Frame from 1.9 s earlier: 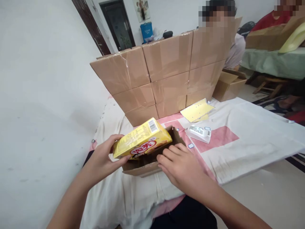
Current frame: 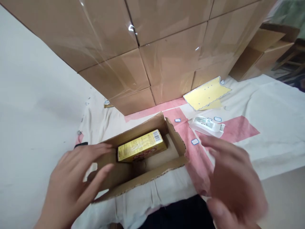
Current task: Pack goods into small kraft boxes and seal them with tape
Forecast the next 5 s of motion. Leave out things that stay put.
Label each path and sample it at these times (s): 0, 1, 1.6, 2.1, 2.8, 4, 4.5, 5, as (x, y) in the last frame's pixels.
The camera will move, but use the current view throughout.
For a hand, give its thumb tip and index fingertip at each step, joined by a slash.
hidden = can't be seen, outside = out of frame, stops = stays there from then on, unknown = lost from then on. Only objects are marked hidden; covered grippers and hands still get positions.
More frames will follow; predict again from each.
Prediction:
small kraft box: (141, 159) (143, 160) (146, 164) (145, 166) (145, 162) (143, 162) (143, 158) (139, 157)
piece of clear tape: hidden hidden hidden hidden hidden (224, 130) (158, 151) (143, 151)
left hand: (111, 167)/(113, 154) (135, 184)/(128, 155) (135, 183)/(128, 157) (135, 184)/(127, 159) (135, 182)/(128, 159) (136, 183)/(128, 159) (138, 174)/(136, 154) (137, 173)/(134, 155)
right hand: (202, 194)/(192, 147) (218, 119)/(215, 123) (210, 126)/(215, 125) (214, 126)/(222, 127) (223, 134)/(227, 134) (223, 129)/(229, 134) (161, 155)/(148, 140) (142, 150)/(146, 152)

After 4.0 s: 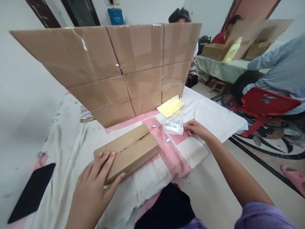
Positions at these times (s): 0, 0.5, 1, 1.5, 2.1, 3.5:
small kraft box: (128, 153) (127, 152) (124, 152) (125, 153) (126, 152) (193, 86)
piece of clear tape: (183, 127) (139, 138) (128, 144) (130, 144) (135, 143) hidden
left hand: (122, 175)/(115, 154) (124, 168)/(121, 150) (122, 169)/(120, 152) (123, 169)/(120, 152) (122, 170)/(119, 152) (121, 149)/(122, 151)
right hand: (182, 126)/(186, 129) (142, 140)/(132, 133) (127, 142)/(130, 144) (131, 143)/(126, 137) (133, 144)/(137, 129) (194, 90)/(204, 83)

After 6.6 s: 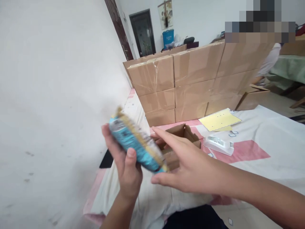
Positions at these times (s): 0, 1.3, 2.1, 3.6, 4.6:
small kraft box: (180, 141) (172, 144) (175, 148) (176, 149) (177, 151)
blue snack packet: (137, 143) (171, 143) hidden hidden hidden
piece of clear tape: hidden hidden hidden (234, 147) (184, 143)
left hand: (132, 148)/(106, 126) (156, 151)/(158, 136) (162, 166)/(166, 152) (161, 165)/(164, 153) (170, 161)/(170, 146)
right hand: (153, 171)/(150, 133) (190, 143)/(195, 124) (224, 143)/(230, 145) (234, 150)/(237, 150) (186, 143)/(187, 145)

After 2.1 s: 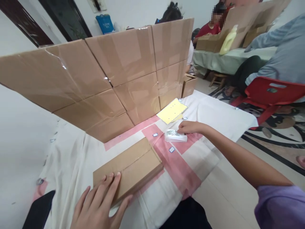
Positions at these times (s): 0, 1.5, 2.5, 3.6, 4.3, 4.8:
small kraft box: (129, 170) (132, 169) (130, 177) (124, 176) (127, 176) (127, 173)
piece of clear tape: hidden (187, 133) (140, 159) (139, 155) stops
left hand: (120, 201)/(122, 178) (119, 199)/(121, 178) (130, 186)/(125, 167) (130, 186)/(125, 167) (131, 187)/(125, 169) (133, 187)/(125, 168)
right hand: (179, 133)/(184, 133) (187, 136)/(189, 135) (140, 159)/(141, 160) (143, 151)/(139, 142) (145, 160)/(152, 142) (141, 161)/(136, 143)

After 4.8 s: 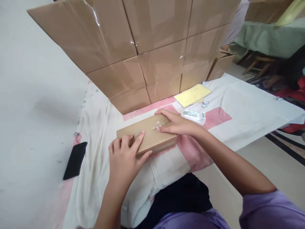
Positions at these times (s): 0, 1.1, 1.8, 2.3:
right hand: (158, 130)/(154, 115) (208, 105)/(203, 107) (200, 115)/(197, 118) (179, 136)/(177, 138)

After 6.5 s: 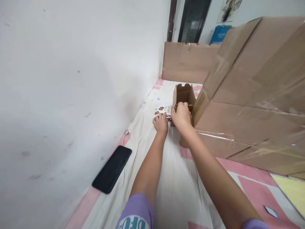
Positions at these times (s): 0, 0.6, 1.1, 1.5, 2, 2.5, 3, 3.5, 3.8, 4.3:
small kraft box: (184, 102) (187, 118) outside outside outside outside outside outside outside outside
white snack packet: (163, 113) (116, 138) outside outside hidden hidden hidden hidden hidden hidden
left hand: (169, 119)/(166, 114) (87, 141)/(97, 141) unknown
right hand: (174, 110)/(176, 107) (229, 169)/(250, 180) unknown

